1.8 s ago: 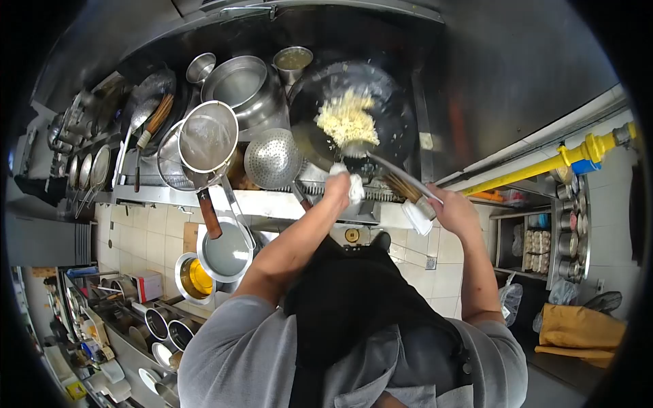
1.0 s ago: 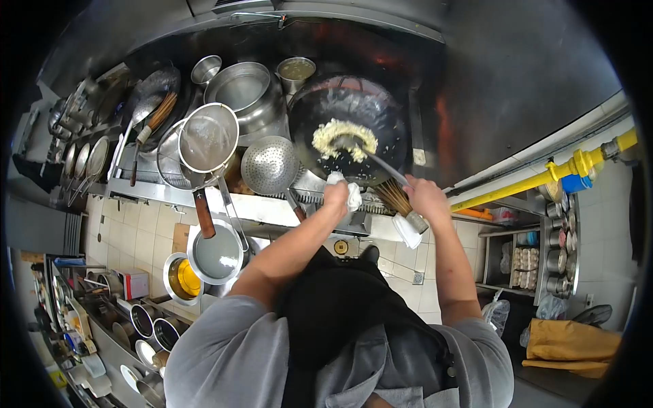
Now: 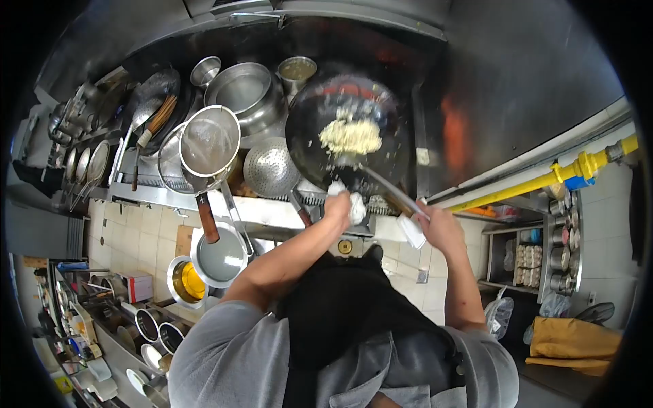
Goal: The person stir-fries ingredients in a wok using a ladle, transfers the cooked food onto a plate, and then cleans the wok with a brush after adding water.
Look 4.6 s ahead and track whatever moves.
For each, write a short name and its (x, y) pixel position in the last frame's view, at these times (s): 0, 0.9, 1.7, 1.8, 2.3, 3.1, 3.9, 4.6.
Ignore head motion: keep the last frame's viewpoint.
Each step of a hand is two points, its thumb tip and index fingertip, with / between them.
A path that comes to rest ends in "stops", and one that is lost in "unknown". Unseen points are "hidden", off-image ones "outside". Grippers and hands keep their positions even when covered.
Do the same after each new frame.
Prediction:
black wok: (347, 137) (355, 122) (367, 126) (367, 126) (361, 123) (338, 122) (338, 130) (335, 137)
long metal ladle with wooden grip: (383, 183) (379, 152) (395, 142) (395, 127) (394, 148) (372, 148) (378, 166) (383, 175)
crumpled white cloth: (353, 205) (348, 177) (347, 242) (346, 239) (348, 187) (352, 183) (354, 188) (348, 214)
left hand: (349, 197)/(352, 194) (345, 167)/(350, 169) (346, 232)/(347, 227) (346, 227)/(347, 224) (346, 172)/(355, 175) (354, 181)/(358, 184) (347, 184)/(350, 185) (342, 200)/(344, 201)
right hand: (419, 214)/(421, 201) (394, 176)/(390, 172) (404, 170)/(403, 165) (400, 160)/(401, 154) (411, 178)/(410, 172) (414, 178)/(411, 163) (415, 197)/(411, 176) (410, 218)/(415, 201)

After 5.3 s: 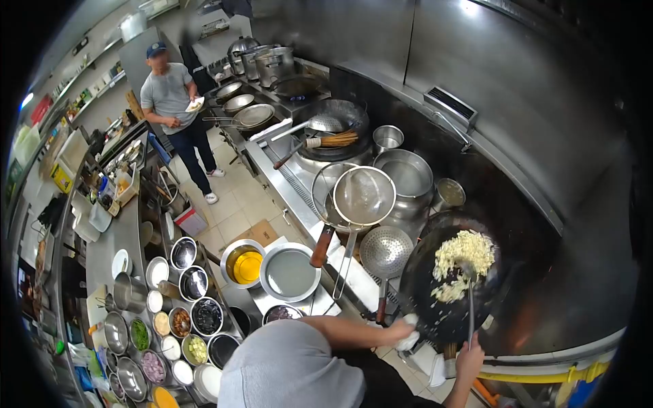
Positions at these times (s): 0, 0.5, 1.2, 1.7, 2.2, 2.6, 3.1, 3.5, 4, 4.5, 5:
black wok: (451, 277) (457, 270) (469, 274) (479, 274) (479, 274) (469, 266) (454, 276) (451, 283) (458, 275) (463, 268) (461, 264)
long metal ladle with wooden grip: (471, 306) (466, 308) (497, 272) (505, 265) (502, 281) (494, 260) (486, 285) (488, 287) (484, 297) (517, 273) (500, 273)
crumpled white cloth: (407, 337) (434, 316) (434, 308) (397, 343) (417, 322) (436, 308) (427, 324) (406, 341) (421, 326) (432, 307) (427, 316)
left hand: (420, 322)/(423, 320) (434, 313)/(433, 317) (439, 296)/(441, 301) (403, 335)/(405, 335) (424, 311)/(424, 315) (443, 295)/(446, 301) (434, 308)/(434, 310) (416, 326)/(420, 320) (427, 316)/(425, 317) (436, 299)/(437, 300) (431, 306)/(433, 308)
right hand: (467, 347)/(477, 337) (470, 343)/(478, 332) (516, 259)/(510, 264) (518, 244)/(515, 255) (510, 259)/(507, 270) (513, 244)/(510, 255) (508, 268)/(506, 281) (508, 282)/(503, 294) (503, 287)/(499, 298) (535, 257)/(530, 270) (511, 256)/(510, 266)

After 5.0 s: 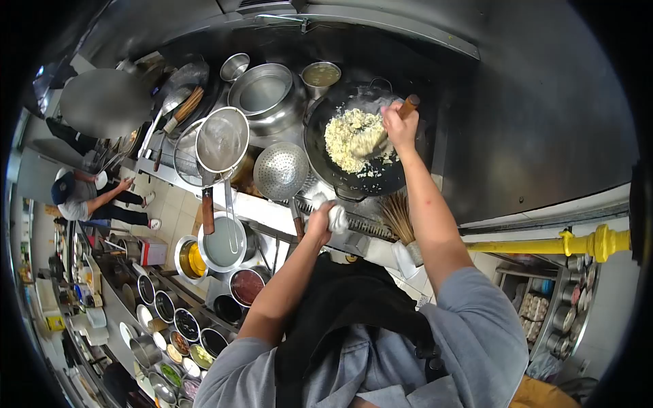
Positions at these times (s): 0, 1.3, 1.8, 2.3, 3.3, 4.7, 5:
long metal ladle with wooden grip: (382, 133) (351, 128) (358, 125) (356, 131) (368, 112) (361, 123) (369, 118)
crumpled white cloth: (336, 217) (296, 240) (293, 233) (117, 226) (264, 239) (335, 206) (345, 199)
left hand: (333, 204)/(339, 204) (299, 233)/(300, 226) (291, 230)/(291, 219) (110, 230)/(108, 221) (266, 236)/(268, 223) (331, 189)/(339, 192) (344, 184)/(351, 187)
right hand: (385, 105)/(392, 118) (342, 85)/(355, 95) (371, 82)/(378, 98) (365, 84)/(373, 97) (382, 56)/(392, 75) (360, 78)/(371, 90) (378, 81)/(384, 94)

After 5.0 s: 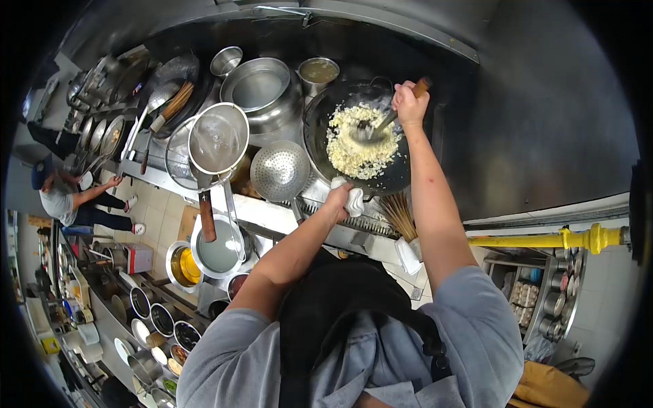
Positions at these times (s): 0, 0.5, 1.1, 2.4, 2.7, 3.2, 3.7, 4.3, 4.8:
black wok: (362, 138) (361, 163) (360, 146) (368, 135) stops
long metal ladle with wooden grip: (388, 120) (389, 155) (372, 165) (382, 200) (391, 185) (415, 164) (409, 164) (390, 155) (389, 166)
crumpled white cloth: (352, 199) (359, 227) (357, 213) (351, 199) (341, 217) (325, 276) (333, 282) (332, 287) (311, 301)
left hand: (350, 184)/(358, 187) (354, 204)/(357, 204) (353, 207)/(354, 207) (351, 186)/(356, 188) (338, 202)/(344, 205) (325, 262)/(328, 262) (332, 271)/(334, 269) (333, 278)/(333, 271) (312, 295)/(312, 286)
right hand: (398, 84)/(404, 98) (409, 117)/(417, 134) (397, 145)/(400, 161) (402, 218)/(389, 210) (400, 213)/(400, 196) (417, 195)/(412, 196) (409, 186)/(410, 191) (390, 173)/(391, 178) (401, 211)/(404, 189)

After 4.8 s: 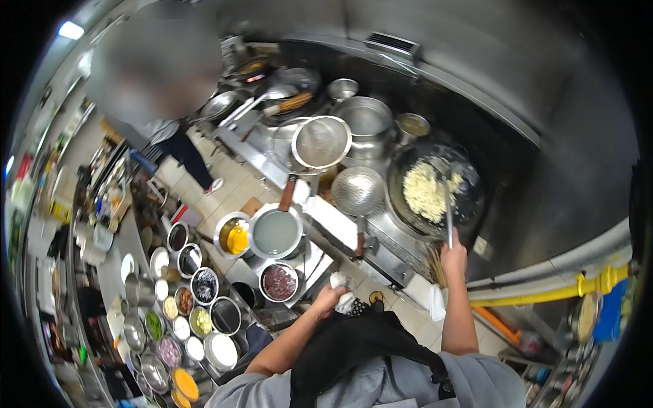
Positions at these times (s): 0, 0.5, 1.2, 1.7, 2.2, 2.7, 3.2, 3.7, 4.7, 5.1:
long metal ladle with wooden grip: (448, 204) (438, 227) (424, 252) (216, 284) (199, 282) (199, 284) (193, 284) (241, 253) (447, 198) (443, 222)
crumpled white cloth: (343, 296) (310, 319) (272, 350) (259, 363) (241, 387) (236, 385) (238, 379) (261, 354) (384, 262) (412, 231)
left hand: (347, 289)/(349, 284) (310, 318)/(313, 306) (272, 350)/(275, 339) (258, 363)/(259, 352) (241, 386)/(239, 378) (235, 385)/(233, 376) (238, 381)/(237, 371) (262, 352)/(264, 343) (386, 247)/(390, 250) (415, 219)/(421, 223)
right hand: (447, 244)/(455, 227) (441, 251)/(444, 240) (422, 284)/(417, 276) (241, 312)/(239, 307) (217, 300)/(220, 295) (217, 301)/(219, 295) (212, 302)/(215, 300) (267, 290)/(262, 285) (440, 222)/(446, 219) (458, 258)/(458, 242)

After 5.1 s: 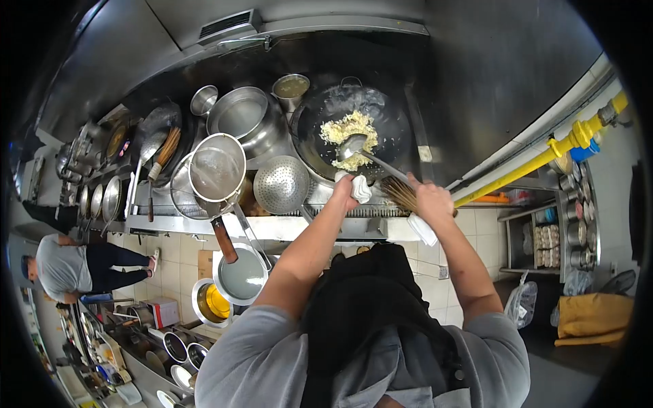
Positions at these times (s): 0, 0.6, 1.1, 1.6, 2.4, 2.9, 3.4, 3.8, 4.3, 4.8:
black wok: (352, 131) (351, 146) (348, 150) (349, 131) (357, 129) (353, 127) (345, 151) (353, 161) (352, 139) (352, 153)
long metal ladle with wooden grip: (386, 166) (381, 157) (382, 183) (385, 171) (391, 140) (386, 161) (388, 171) (401, 173) (395, 153) (397, 168)
crumpled white cloth: (358, 188) (361, 212) (365, 210) (357, 193) (358, 190) (357, 190) (358, 211) (356, 235) (355, 200) (354, 230)
left hand: (353, 175)/(362, 176) (356, 206)/(359, 203) (360, 196)/(364, 195) (352, 182)/(357, 182) (353, 177)/(359, 178) (355, 178)/(362, 179) (352, 189)/(356, 187) (351, 210)/(356, 208) (351, 189)/(356, 192) (349, 211)/(353, 208)
right hand: (423, 191)/(412, 175) (404, 188)/(405, 174) (418, 210)/(416, 192) (403, 212)/(404, 195) (403, 172)/(406, 157) (411, 186)/(410, 176) (422, 189)/(419, 182) (432, 180)/(428, 172) (419, 174)/(417, 165) (430, 184)/(424, 170)

